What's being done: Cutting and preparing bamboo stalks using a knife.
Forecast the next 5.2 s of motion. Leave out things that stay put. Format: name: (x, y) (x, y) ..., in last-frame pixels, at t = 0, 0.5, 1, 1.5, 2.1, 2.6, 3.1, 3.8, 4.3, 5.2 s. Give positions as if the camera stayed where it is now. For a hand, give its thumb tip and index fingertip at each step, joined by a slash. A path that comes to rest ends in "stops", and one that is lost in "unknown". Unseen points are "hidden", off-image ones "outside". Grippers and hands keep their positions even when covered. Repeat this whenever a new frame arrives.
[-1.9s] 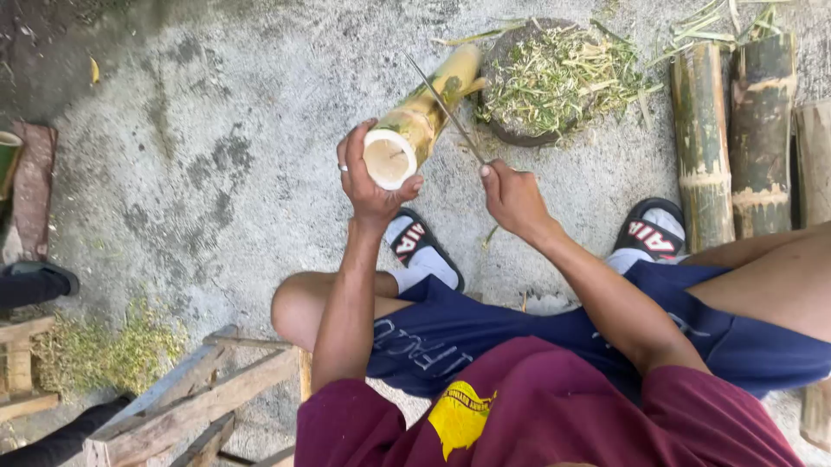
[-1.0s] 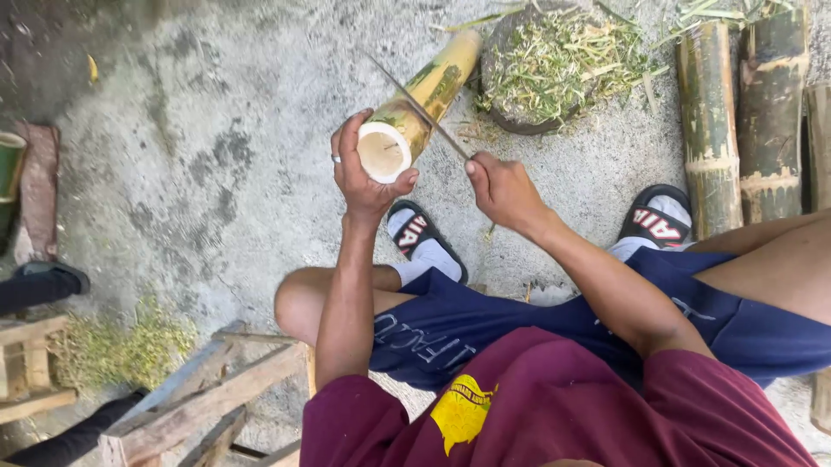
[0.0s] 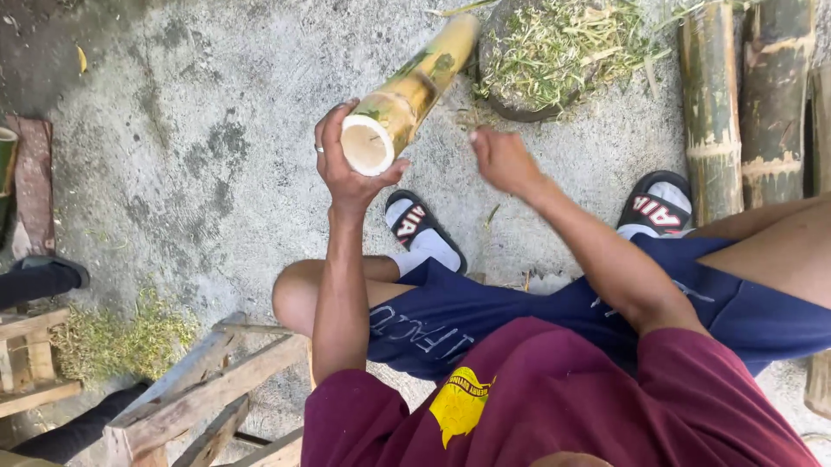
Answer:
long-bladed knife: (435, 93) (407, 97) (431, 84) (430, 81) (439, 77) (390, 108) (411, 100) (393, 100) (428, 108) (385, 97)
left hand: (413, 160)/(346, 107) (396, 148)/(331, 103) (399, 153)/(337, 107) (394, 149)/(331, 102) (392, 149)/(330, 97) (404, 152)/(335, 102) (409, 157)/(340, 108) (408, 152)/(341, 106) (396, 148)/(332, 108) (392, 142)/(323, 107)
right hand: (473, 133)/(479, 155) (452, 140)/(459, 149) (464, 124)/(472, 141) (465, 119)/(468, 137) (469, 123)/(475, 128) (452, 173)/(450, 165) (460, 163)/(466, 158) (454, 169)/(459, 161) (462, 156)/(472, 154) (452, 163)/(454, 154)

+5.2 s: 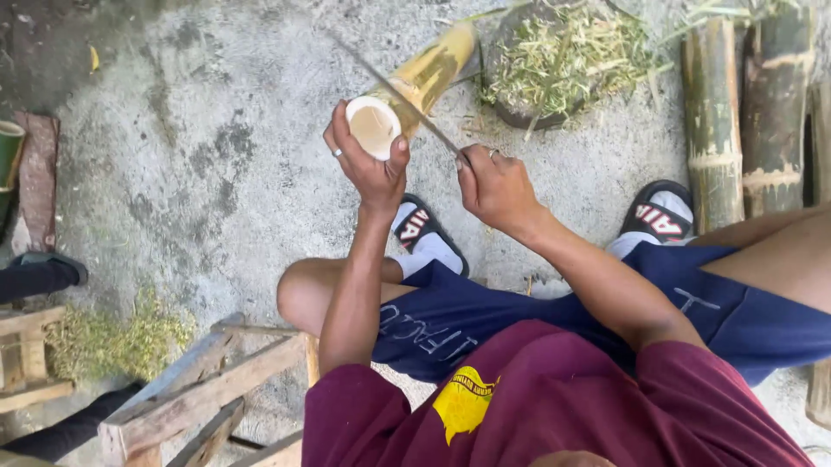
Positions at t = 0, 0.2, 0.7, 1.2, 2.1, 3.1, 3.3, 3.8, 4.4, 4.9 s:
long-bladed knife: (401, 99) (410, 97) (419, 95) (427, 104) (432, 117) (413, 103) (428, 104) (421, 113) (419, 107) (466, 96)
left hand: (406, 142)/(341, 105) (406, 143)/(341, 105) (412, 146)/(348, 108) (408, 148)/(338, 99) (417, 166)/(360, 106) (398, 160)/(349, 100) (400, 161)/(351, 103) (410, 174)/(359, 110) (403, 166)/(353, 103) (402, 152)/(347, 94)
right hand: (463, 166)/(465, 158) (460, 162)/(467, 157) (470, 157)/(479, 149) (473, 162)/(477, 161) (468, 161)/(471, 166) (459, 152)/(469, 158) (470, 155)/(474, 162) (464, 159)/(472, 167) (462, 155)/(467, 161) (486, 138)/(490, 149)

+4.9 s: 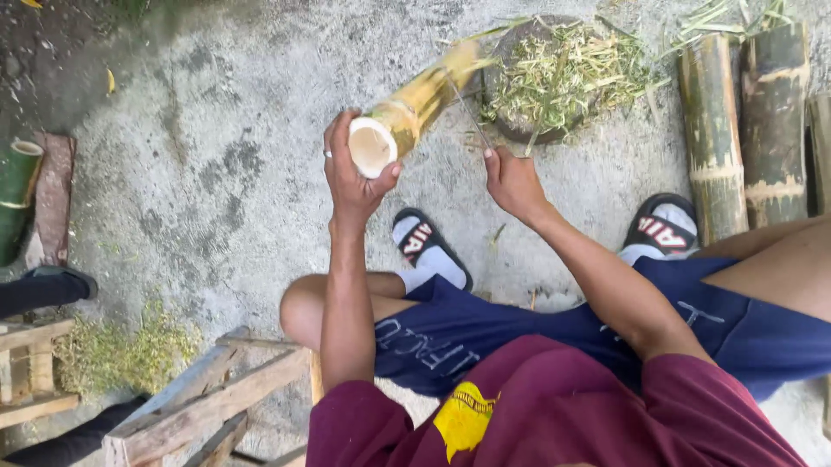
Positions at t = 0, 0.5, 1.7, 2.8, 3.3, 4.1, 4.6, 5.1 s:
long-bladed knife: (466, 109) (458, 104) (411, 139) (411, 134) (413, 133) (439, 127) (428, 132) (395, 132)
left hand: (403, 167)/(349, 111) (405, 158)/(351, 121) (393, 161)/(366, 133) (399, 160)/(373, 128) (397, 160)/(377, 126) (387, 160)/(365, 129) (382, 164)/(365, 130) (367, 160)/(349, 130)
right hand: (487, 150)/(491, 160) (487, 158)/(488, 170) (456, 188)/(465, 203) (459, 189)/(469, 205) (462, 187)/(472, 202) (469, 164)/(478, 181) (460, 167)/(468, 182) (448, 174)/(458, 186)

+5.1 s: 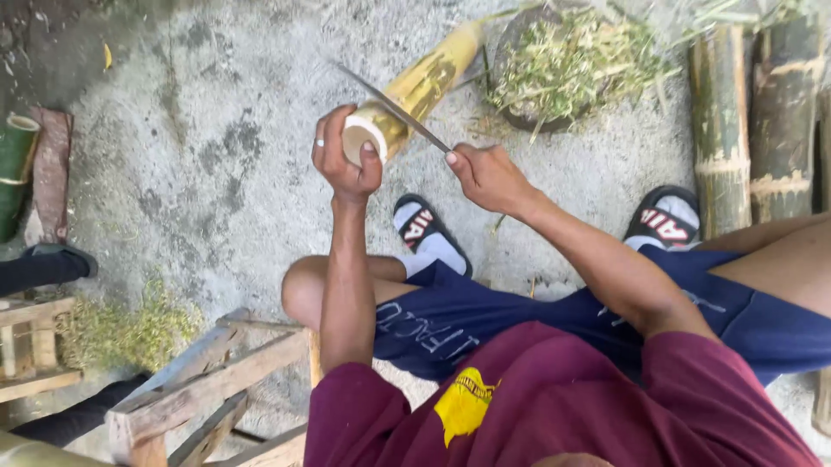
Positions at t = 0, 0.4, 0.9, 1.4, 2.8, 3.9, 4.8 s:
long-bladed knife: (396, 110) (435, 97) (431, 89) (402, 101) (404, 105) (412, 101) (440, 125)
left hand: (367, 138)/(349, 107) (369, 143)/(351, 107) (366, 140)/(352, 105) (365, 137)/(350, 104) (364, 141)/(348, 106) (365, 135)/(347, 100) (368, 131)/(331, 93)
right hand: (449, 155)/(459, 167) (466, 129)/(479, 152) (465, 127)/(473, 149) (448, 143)/(461, 165) (450, 145)/(461, 161) (453, 142)/(466, 158) (467, 163)/(465, 179)

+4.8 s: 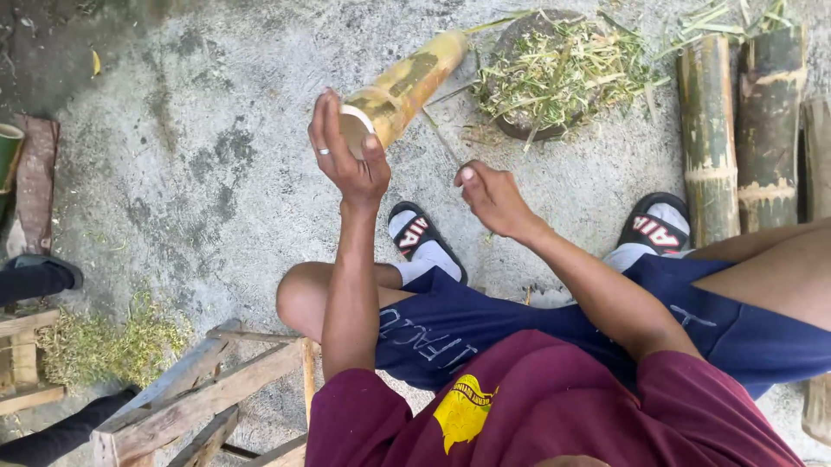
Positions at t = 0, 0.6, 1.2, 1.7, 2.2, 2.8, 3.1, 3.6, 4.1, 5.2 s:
long-bladed knife: (439, 132) (396, 125) (420, 113) (431, 122) (397, 128) (427, 125) (416, 119) (435, 116) (428, 117) (427, 112)
left hand: (369, 136)/(333, 97) (382, 147)/(357, 117) (379, 145)/(351, 109) (381, 147)/(356, 114) (377, 145)/(353, 111) (380, 149)/(355, 111) (380, 152)/(359, 115) (374, 151)/(352, 113) (376, 148)/(355, 113) (364, 151)/(348, 114)
right hand: (464, 170)/(461, 186) (442, 179)/(450, 193) (459, 162)/(467, 181) (460, 158)/(471, 181) (447, 177)/(461, 192) (457, 159)/(466, 182) (456, 160)/(468, 180) (463, 147)/(476, 168) (458, 148)/(467, 175) (455, 143)/(467, 172)

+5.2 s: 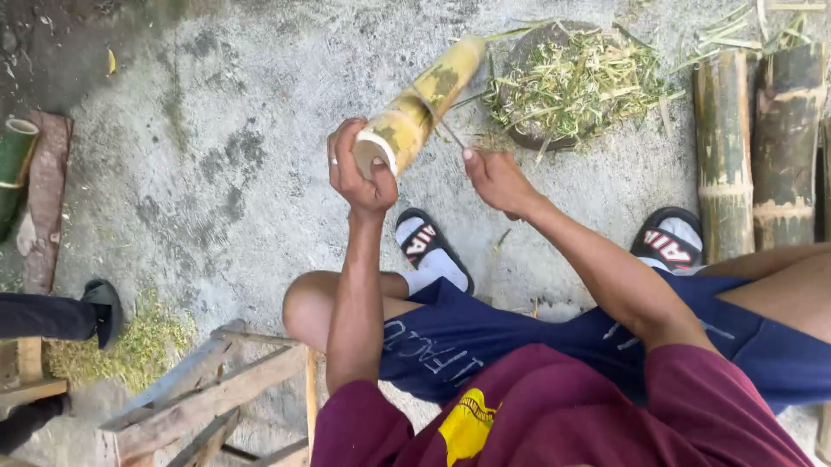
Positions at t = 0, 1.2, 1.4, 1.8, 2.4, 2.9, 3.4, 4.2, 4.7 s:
short yellow-green bamboo tube: (415, 108) (415, 96) (409, 98) (431, 112) (451, 112) (450, 118) (447, 120) (448, 125) (440, 119)
long-bladed knife: (439, 119) (502, 106) (505, 108) (503, 108) (431, 130) (471, 127) (455, 136) (445, 141) (442, 133)
left hand: (375, 158)/(360, 120) (417, 134)/(356, 77) (417, 116)/(365, 68) (452, 158)/(384, 83) (457, 184)/(394, 120) (455, 187)/(400, 121) (455, 180)/(396, 119) (457, 193)/(404, 125) (443, 183)/(383, 120)
right hand: (466, 150)/(477, 180) (515, 168)/(517, 148) (527, 172)/(520, 159) (527, 179)/(518, 162) (480, 194)/(485, 185) (504, 180)/(510, 174) (494, 182)/(502, 179) (487, 197)/(493, 187) (485, 190)/(487, 183)

